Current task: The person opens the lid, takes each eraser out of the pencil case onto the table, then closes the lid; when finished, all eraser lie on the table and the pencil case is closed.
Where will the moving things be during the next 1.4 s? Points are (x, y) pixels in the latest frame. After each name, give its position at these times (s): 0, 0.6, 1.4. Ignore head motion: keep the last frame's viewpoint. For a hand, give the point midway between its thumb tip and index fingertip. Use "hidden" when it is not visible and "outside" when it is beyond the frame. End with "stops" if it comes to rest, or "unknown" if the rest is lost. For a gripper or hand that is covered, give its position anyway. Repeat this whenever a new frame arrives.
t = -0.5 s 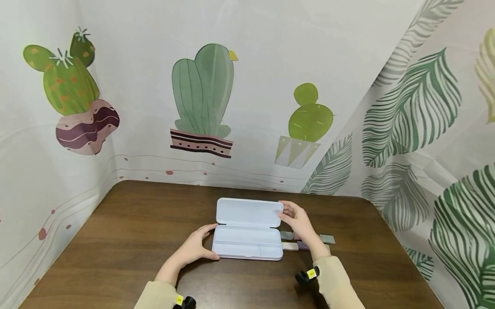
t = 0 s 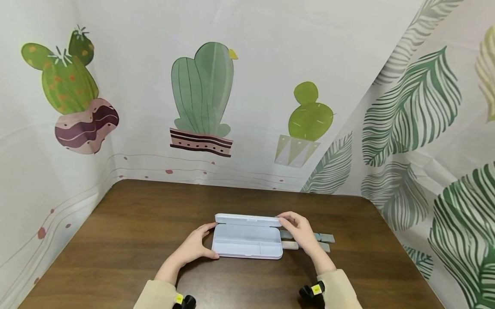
right hand: (279, 220) (278, 234) (277, 239)

